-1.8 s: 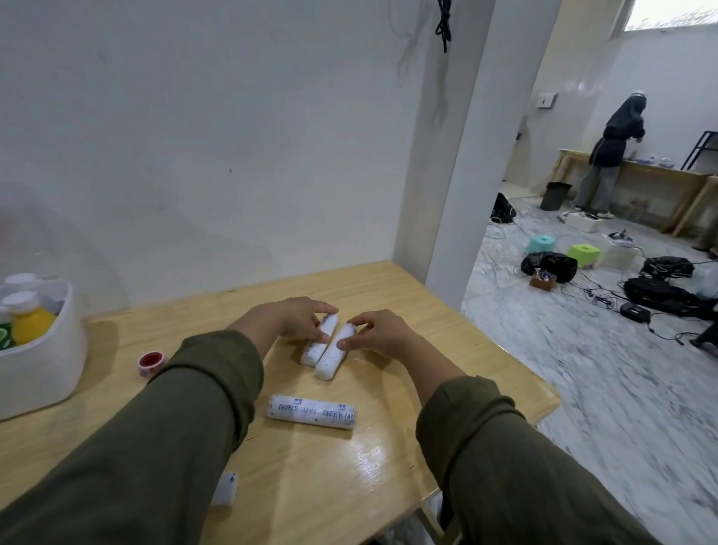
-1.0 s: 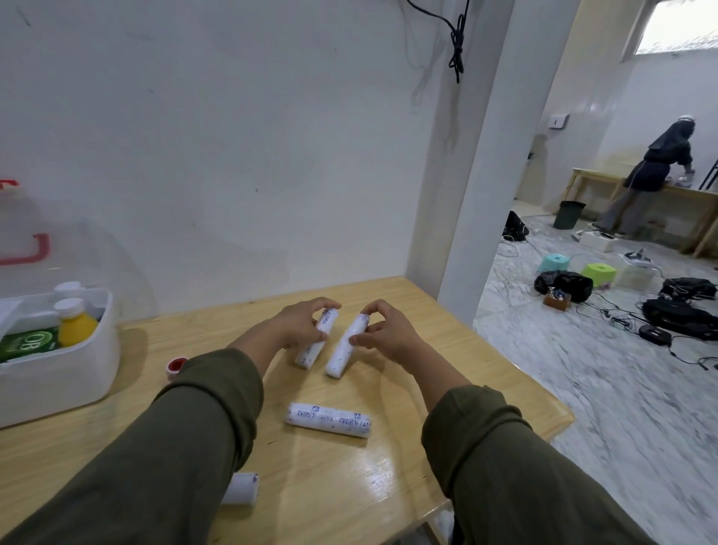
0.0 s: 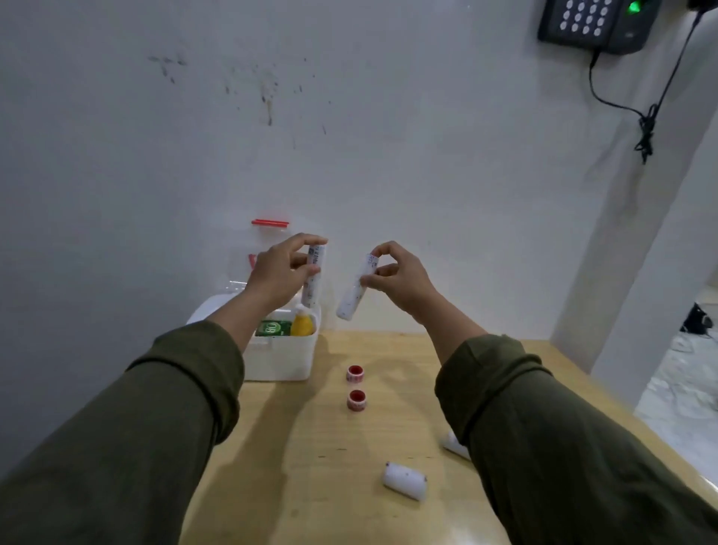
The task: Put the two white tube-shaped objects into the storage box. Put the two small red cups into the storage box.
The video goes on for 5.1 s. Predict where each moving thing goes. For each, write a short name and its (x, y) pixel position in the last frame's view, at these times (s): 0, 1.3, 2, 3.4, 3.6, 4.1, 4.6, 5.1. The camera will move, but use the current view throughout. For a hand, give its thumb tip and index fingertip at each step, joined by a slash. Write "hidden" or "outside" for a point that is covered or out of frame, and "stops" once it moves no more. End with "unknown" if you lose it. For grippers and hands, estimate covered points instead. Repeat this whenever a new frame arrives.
white wrapped bandage roll: (313, 275) (289, 327) stops
white wrapped bandage roll: (357, 287) (305, 309) (304, 315) (306, 327) stops
small red and white cup: (357, 400) (357, 400) (357, 400) (357, 400) (357, 400) (356, 395) (342, 373) (352, 384)
small red and white cup: (355, 373) (355, 373) (355, 373) (355, 373) (355, 373) (353, 372) (356, 353) (365, 355)
left hand: (317, 270)/(326, 243) (293, 331)/(297, 316) (286, 329)/(290, 318) (347, 385)/(337, 358) (358, 399)/(339, 370) (367, 404)/(356, 386) (351, 382)/(336, 364) (359, 394)/(346, 372)
right hand: (362, 280)/(370, 262) (306, 307)/(308, 287) (305, 314)/(304, 297) (365, 370)/(362, 348) (365, 376)/(363, 358) (352, 378)/(350, 366) (352, 358)/(352, 350) (359, 359)/(361, 351)

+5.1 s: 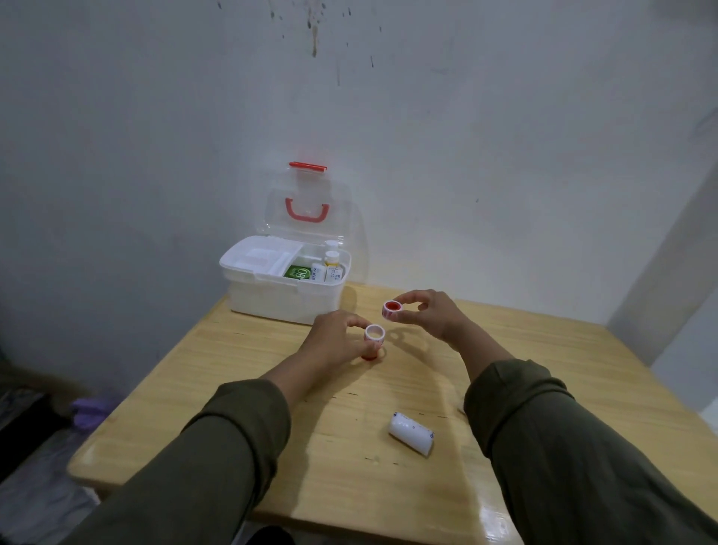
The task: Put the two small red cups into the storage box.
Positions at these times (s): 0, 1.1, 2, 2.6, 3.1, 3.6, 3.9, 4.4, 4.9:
small red and white cup: (375, 336) (371, 348) (259, 217) (251, 237) (253, 244) stops
small red and white cup: (392, 309) (389, 310) (307, 222) (269, 237) (267, 247) (267, 246) (265, 249) stops
left hand: (381, 346)/(371, 324) (381, 361)/(378, 344) (267, 229)/(264, 212) (256, 248)/(258, 233) (258, 248)/(257, 235) (255, 246)/(255, 237) (255, 246)/(255, 239) (250, 237)/(251, 232) (267, 228)/(268, 221)
right hand: (385, 312)/(388, 305) (381, 315)/(386, 307) (295, 227)/(303, 220) (264, 240)/(267, 232) (262, 250)/(267, 242) (262, 248)/(266, 240) (259, 251)/(264, 243) (266, 244)/(269, 232) (323, 238)/(328, 222)

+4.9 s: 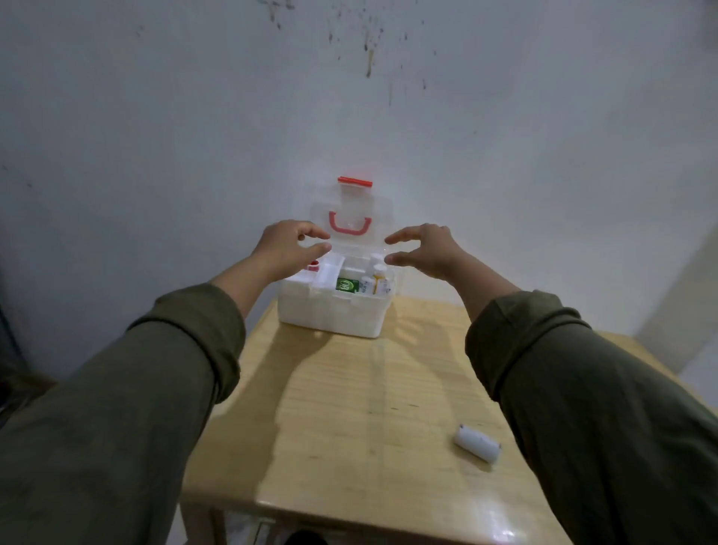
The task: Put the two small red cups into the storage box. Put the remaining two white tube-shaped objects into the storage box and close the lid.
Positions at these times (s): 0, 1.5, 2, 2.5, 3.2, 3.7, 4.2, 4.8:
long white printed bandage roll: hidden (542, 408) (425, 282) (350, 248) (333, 266) (328, 275) stops
short white bandage roll: (477, 444) (458, 418) (327, 276) (290, 255) (298, 276) stops
left hand: (330, 244)/(327, 236) (461, 430)/(467, 414) (329, 288)/(338, 271) (288, 262)/(301, 250) (292, 275)/(303, 268) (295, 262)/(301, 255) (322, 197)/(296, 180) (295, 169)/(295, 195)
right hand: (383, 254)/(384, 238) (521, 394)/(530, 387) (418, 260)/(419, 241) (342, 231)/(351, 219) (328, 246)/(338, 237) (327, 243)/(340, 230) (377, 201)/(400, 180) (394, 191)/(392, 188)

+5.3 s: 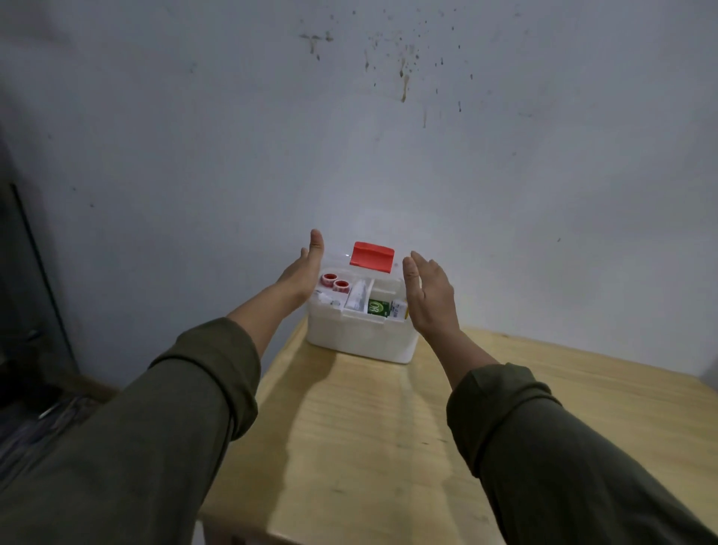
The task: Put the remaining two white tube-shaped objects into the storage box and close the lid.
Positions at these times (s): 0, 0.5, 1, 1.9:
clear box lid with red handle and latch: (366, 263) (365, 286) (362, 290) (371, 282)
left hand: (321, 225)/(310, 248) (323, 263)/(310, 280) (327, 303)/(317, 271) (339, 296)/(346, 264)
right hand: (408, 263)/(414, 253) (392, 293)/(398, 281) (371, 321)/(375, 291) (377, 313)/(386, 272)

